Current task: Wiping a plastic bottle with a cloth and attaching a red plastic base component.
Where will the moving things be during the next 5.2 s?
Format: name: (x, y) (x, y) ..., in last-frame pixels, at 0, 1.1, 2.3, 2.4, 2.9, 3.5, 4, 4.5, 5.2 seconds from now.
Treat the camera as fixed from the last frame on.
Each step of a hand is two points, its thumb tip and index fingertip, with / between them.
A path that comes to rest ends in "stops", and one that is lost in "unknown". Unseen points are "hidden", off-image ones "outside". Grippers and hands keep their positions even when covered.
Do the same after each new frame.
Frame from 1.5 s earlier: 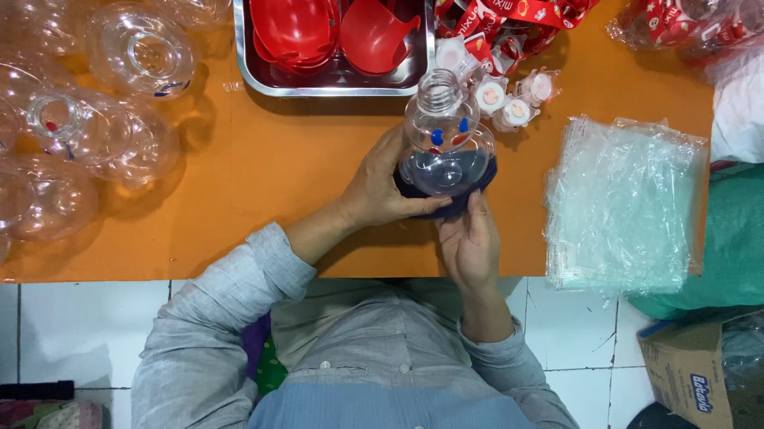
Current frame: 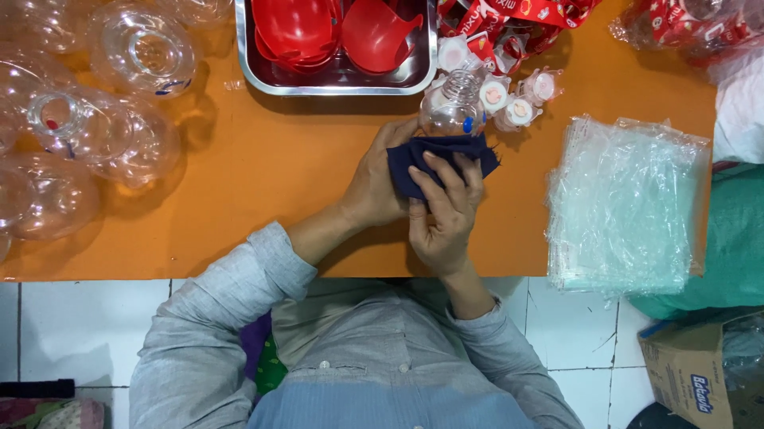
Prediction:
clear snowman-shaped plastic bottle: (449, 129) (446, 136) (444, 144) (444, 146) (448, 166) (428, 135) (413, 118) (456, 165) (455, 169)
dark blue cloth: (439, 162) (465, 169) (456, 184) (454, 185) (472, 186) (431, 182) (447, 179) (459, 203) (484, 194)
left hand: (433, 200)/(428, 116) (417, 164)/(424, 116) (399, 123)/(432, 121) (403, 127)/(437, 118) (426, 174)/(436, 149) (396, 129)/(419, 141) (381, 116)/(416, 121) (444, 192)/(442, 135) (453, 189)/(454, 151)
right hand: (416, 190)/(410, 167) (450, 197)/(471, 167) (441, 209)/(456, 175) (437, 208)/(456, 176) (477, 206)/(475, 168) (385, 215)/(424, 179) (398, 211)/(449, 167) (480, 202)/(464, 169) (476, 211)/(478, 177)

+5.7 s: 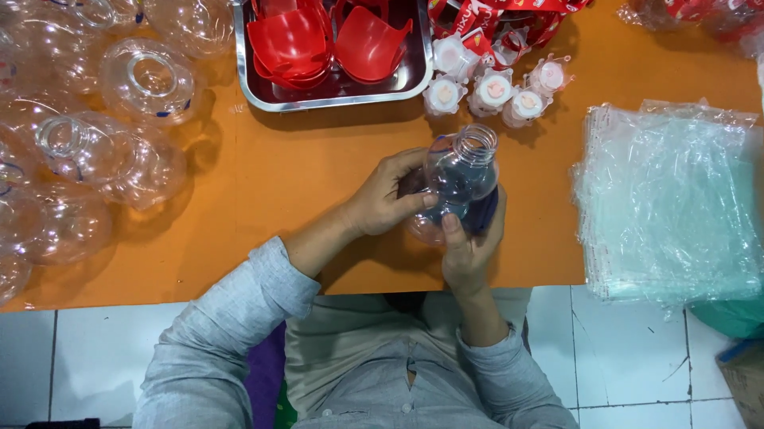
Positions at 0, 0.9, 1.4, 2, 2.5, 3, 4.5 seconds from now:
clear snowman-shaped plastic bottle: (454, 185) (444, 150) (469, 163) (459, 170) (457, 169) (463, 157) (461, 154)
dark blue cloth: (477, 207) (458, 195) (493, 198) (492, 197) (463, 202) (448, 196) (452, 198)
left hand: (441, 200)/(450, 175) (439, 185)/(421, 129) (452, 220)/(453, 141) (454, 236)/(449, 149) (459, 223)/(439, 151) (437, 205)/(432, 162) (439, 202)/(429, 156)
right hand: (451, 213)/(473, 174) (443, 201)/(459, 178) (459, 201)/(493, 171) (472, 199)/(489, 182) (459, 212)/(462, 186) (415, 220)/(411, 192) (409, 210)/(410, 181)

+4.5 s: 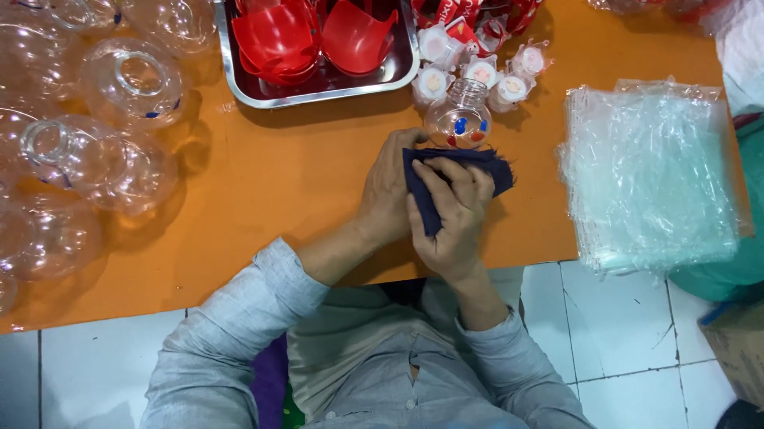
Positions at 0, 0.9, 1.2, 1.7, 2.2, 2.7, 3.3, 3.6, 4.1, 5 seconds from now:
clear snowman-shaped plastic bottle: (456, 136) (455, 142) (458, 143) (461, 146) (460, 142) (458, 138) (448, 118) (443, 126) stops
dark blue cloth: (454, 176) (465, 188) (462, 177) (499, 161) (478, 166) (474, 158) (452, 160) (448, 178) (456, 165) (442, 195)
left hand: (436, 186)/(425, 140) (448, 207)/(434, 134) (432, 204)/(439, 135) (451, 207)/(441, 135) (449, 203)/(436, 132) (450, 201)/(443, 90) (446, 190)/(418, 94) (454, 164)/(411, 86) (444, 175)/(421, 96) (451, 169)/(414, 94)
right hand: (412, 192)/(411, 163) (441, 199)/(492, 158) (439, 188)/(492, 151) (492, 176)/(492, 145) (454, 181)/(505, 150) (464, 188)/(487, 145) (420, 205)/(438, 161) (415, 227)/(445, 183) (419, 216)/(455, 161) (397, 248)/(442, 192)

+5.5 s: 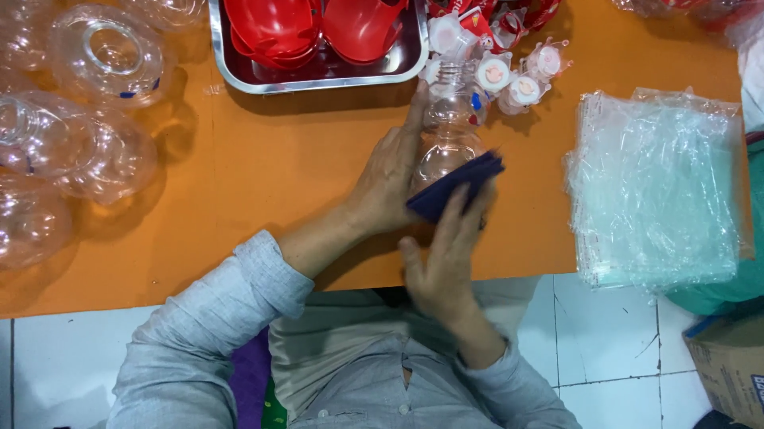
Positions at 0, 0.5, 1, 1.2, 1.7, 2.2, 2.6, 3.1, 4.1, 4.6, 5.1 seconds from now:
clear snowman-shaped plastic bottle: (449, 131) (449, 127) (451, 121) (458, 105) (463, 122) (459, 142) (468, 144) (441, 145) (429, 142) (448, 163) (444, 157)
dark blue cloth: (454, 187) (469, 150) (456, 170) (454, 152) (462, 172) (491, 183) (515, 159) (488, 163) (467, 174) (498, 163) (476, 198)
left hand: (460, 184)/(416, 93) (445, 196)/(422, 90) (439, 191)/(424, 89) (439, 189)/(430, 97) (441, 175)/(433, 98) (465, 215)/(427, 80) (463, 236)/(432, 75) (451, 180)/(427, 88) (445, 164)/(409, 106) (461, 195)/(422, 111) (466, 187)/(418, 105)
right hand: (405, 239)/(465, 188) (432, 193)/(478, 139) (407, 221)/(445, 169) (416, 197)/(443, 147) (418, 222)/(455, 171) (432, 225)/(493, 176) (470, 208)/(530, 145) (442, 209)/(497, 151) (409, 226)/(475, 176) (440, 224)/(472, 174) (447, 205)/(449, 189)

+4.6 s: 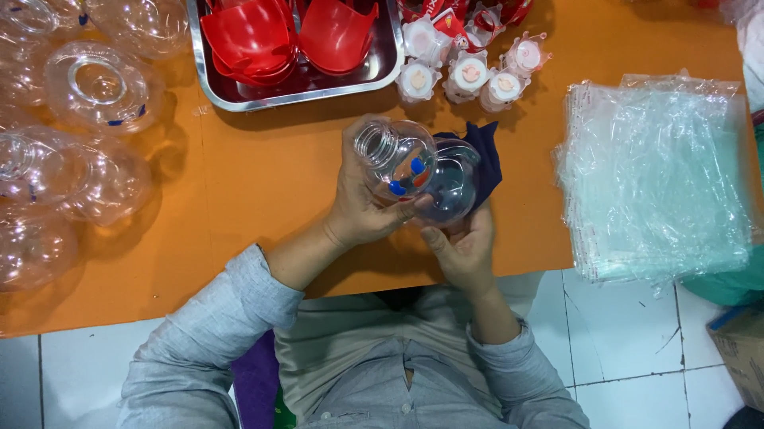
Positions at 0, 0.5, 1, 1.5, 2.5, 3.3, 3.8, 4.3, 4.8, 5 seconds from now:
clear snowman-shaped plastic bottle: (418, 169) (416, 163) (414, 162) (417, 165) (412, 197) (415, 189) (424, 199) (434, 190) (429, 196) (429, 196)
dark blue cloth: (477, 164) (455, 201) (451, 218) (465, 198) (448, 211) (461, 200) (465, 206) (467, 198) (468, 205) (468, 207)
left hand: (433, 200)/(388, 121) (437, 192)/(381, 115) (424, 185)/(370, 111) (427, 186)/(385, 111) (432, 204)/(429, 141) (429, 184)/(409, 129) (424, 197)/(425, 122) (431, 190)/(426, 130) (424, 187)/(435, 140) (417, 176)/(441, 144)
right hand: (423, 229)/(454, 177) (426, 210)/(428, 194) (427, 211)/(441, 184) (422, 218)/(444, 183) (399, 260)/(451, 209) (421, 247)/(473, 201) (413, 276)/(453, 189) (399, 254)/(472, 197) (408, 270)/(466, 186) (421, 279)/(446, 200)

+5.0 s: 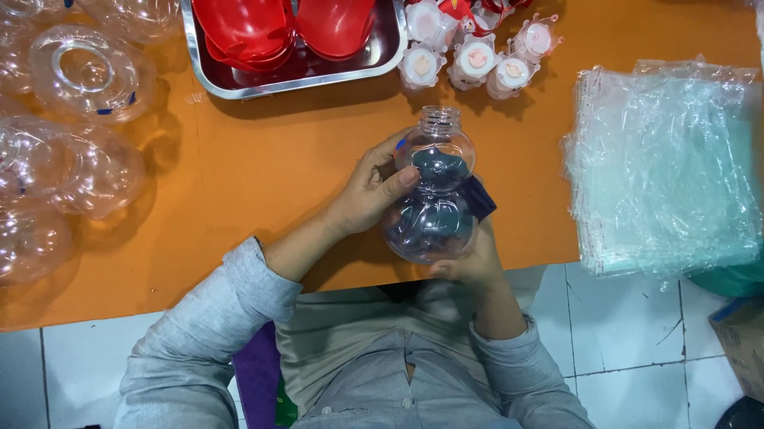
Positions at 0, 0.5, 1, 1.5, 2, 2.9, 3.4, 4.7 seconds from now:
clear snowman-shaped plastic bottle: (432, 188) (427, 167) (414, 161) (408, 167) (406, 153) (397, 127) (402, 133) (387, 124)
dark blue cloth: (473, 200) (437, 228) (455, 170) (454, 170) (443, 162) (413, 194) (430, 177) (398, 182)
left hand: (420, 168)/(445, 134) (416, 152)/(422, 112) (434, 178)/(399, 115) (431, 184)/(404, 106) (412, 148)/(404, 100) (410, 123)/(399, 90) (416, 138)/(408, 98) (389, 105)/(383, 76)
right hand: (423, 275)/(450, 193) (464, 225)/(453, 160) (419, 204)/(452, 162) (453, 179)/(439, 165) (403, 205)/(444, 149) (350, 259)/(396, 192) (399, 214)/(447, 152) (367, 234)/(369, 189)

